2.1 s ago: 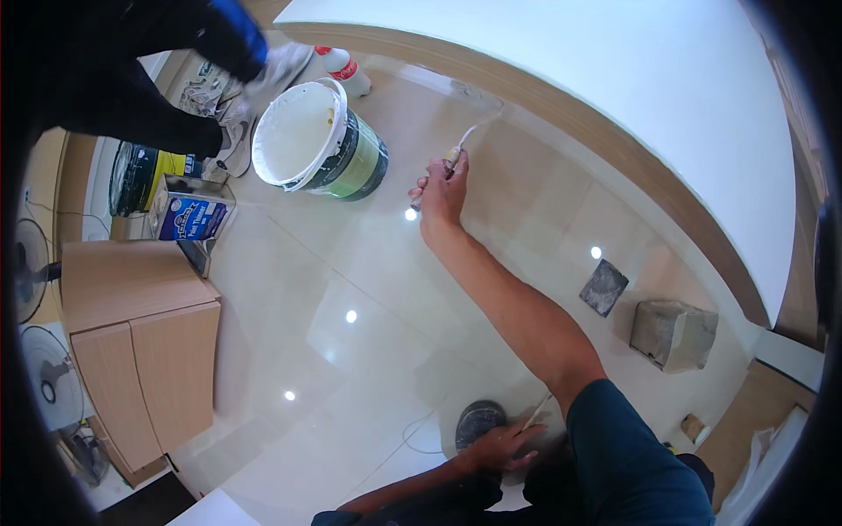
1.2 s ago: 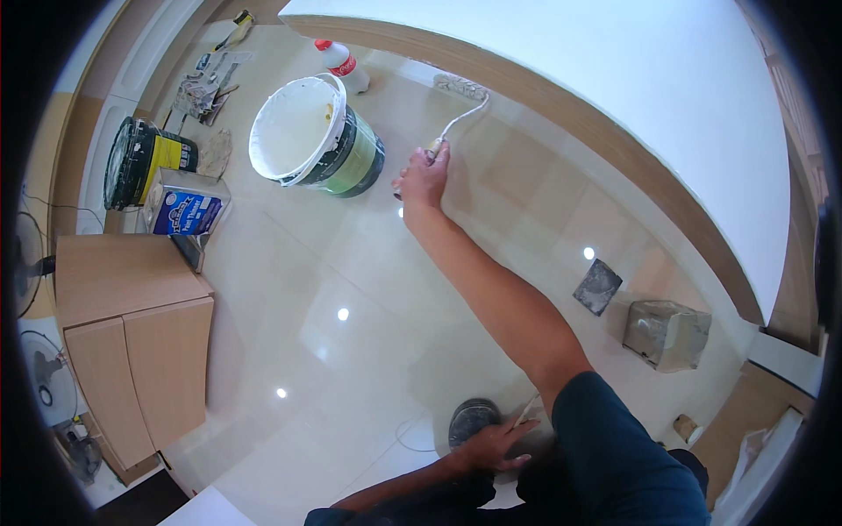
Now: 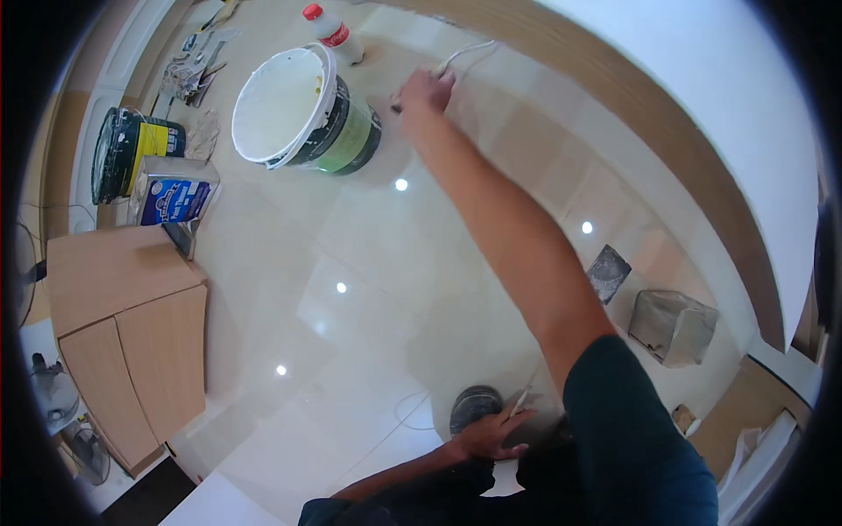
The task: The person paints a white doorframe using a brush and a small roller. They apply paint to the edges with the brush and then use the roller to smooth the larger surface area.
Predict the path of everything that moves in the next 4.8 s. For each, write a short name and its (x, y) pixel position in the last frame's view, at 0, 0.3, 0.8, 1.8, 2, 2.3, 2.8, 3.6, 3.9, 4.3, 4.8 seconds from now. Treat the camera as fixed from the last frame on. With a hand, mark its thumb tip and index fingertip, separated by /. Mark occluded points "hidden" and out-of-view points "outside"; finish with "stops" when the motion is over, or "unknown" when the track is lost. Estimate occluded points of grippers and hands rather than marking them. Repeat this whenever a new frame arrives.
small white paint roller: (457, 54) (461, 49) (446, 57) (622, 262) (643, 329) (647, 381) (714, 405) (645, 155) (551, 97) (614, 148) (532, 88)
thin paintbrush: (521, 398) (523, 398) (523, 399) (526, 377) (513, 375) (565, 306) (649, 274) (434, 341) (350, 356) (339, 354) (345, 359)
rectangular plastic paint container: (672, 327) (672, 327) (672, 327) (672, 327) (672, 327) (672, 327) (676, 323) (526, 374) (441, 357) (431, 356) (432, 357)
left hand: (524, 448)/(534, 410) (524, 447)/(533, 409) (523, 445)/(532, 409) (515, 414)/(531, 397) (500, 402)/(522, 400) (537, 363)/(560, 332) (643, 361)/(660, 282) (504, 409)/(485, 346) (449, 399)/(394, 353) stops
right hand: (415, 83)/(441, 76) (418, 72)/(440, 67) (405, 79)/(427, 74) (601, 364)/(609, 364) (608, 422)/(613, 423) (600, 440)/(600, 444) (655, 453)/(648, 450) (679, 218)/(680, 187) (611, 135)/(597, 107) (653, 182)/(643, 155) (595, 116)/(573, 91)

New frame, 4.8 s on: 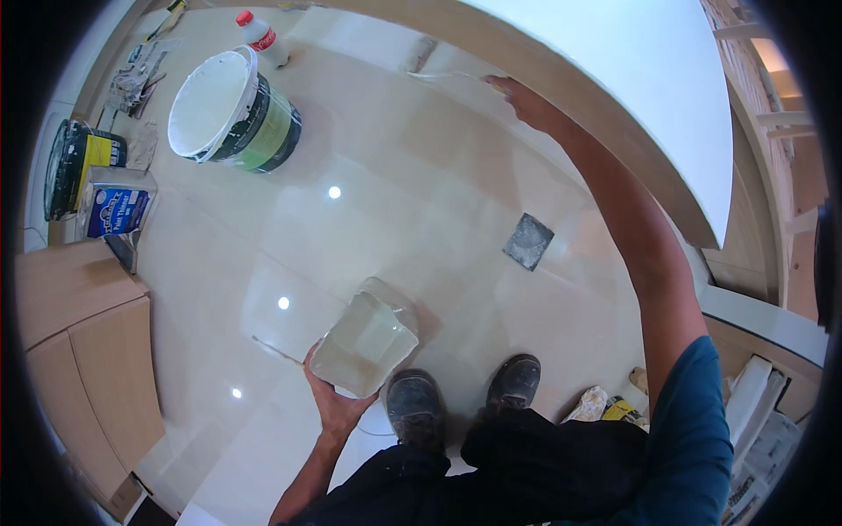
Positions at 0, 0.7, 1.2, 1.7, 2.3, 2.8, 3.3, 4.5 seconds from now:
small white paint roller: (445, 75) (507, 104) (478, 86) (461, 77) (506, 100) (503, 103) hidden (491, 101)
thin paintbrush: (280, 351) (281, 343) (280, 347) (279, 343) (280, 336) (276, 330) hidden (285, 321)
rectangular plastic paint container: (364, 341) (368, 335) (367, 337) (364, 335) (365, 332) (363, 327) (350, 324) (371, 320)
left hand: (382, 383)/(323, 343) (384, 381)/(322, 335) (384, 383)/(320, 338) (379, 380)/(323, 336) (379, 376)/(321, 331) (374, 372)/(319, 326) (374, 370)/(317, 318) (382, 365)/(327, 318)
right hand: (508, 95)/(485, 74) (566, 136)/(546, 112) (540, 116)/(519, 94) (531, 106)/(508, 85) (571, 131)/(554, 106) (580, 129)/(567, 105) (622, 189)/(609, 167) (539, 120)/(537, 91)

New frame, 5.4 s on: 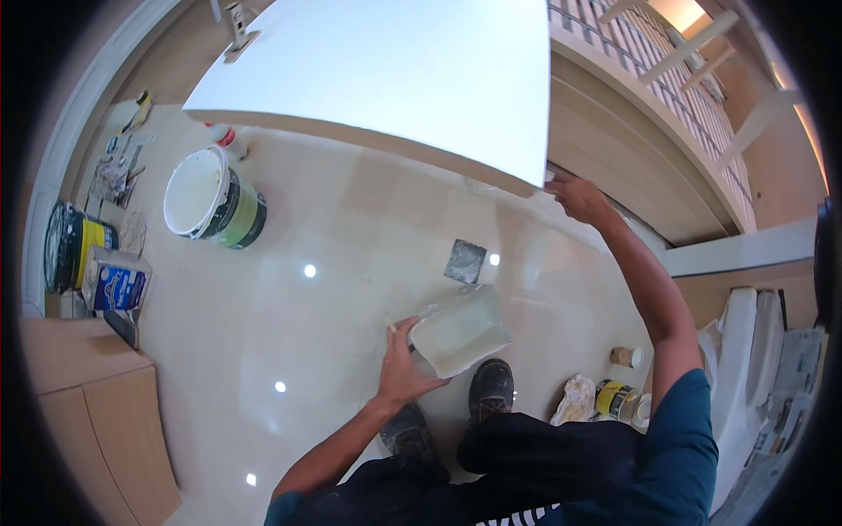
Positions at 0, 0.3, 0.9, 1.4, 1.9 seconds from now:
small white paint roller: (507, 192) (621, 256) (557, 350) (552, 343) (556, 340)
thin paintbrush: (383, 313) (460, 273) (491, 293) (538, 300) (546, 309)
rectangular plastic paint container: (459, 330) (521, 316) (550, 305) stops
left hand: (450, 373)/(414, 317) (506, 353)/(487, 296) (494, 334)/(506, 318) (555, 339)/(560, 333) (562, 369)/(554, 350)
right hand: (558, 201)/(540, 186) (602, 318)/(603, 308) (536, 396)/(540, 389) (527, 396)/(540, 384) (543, 392)/(552, 383)

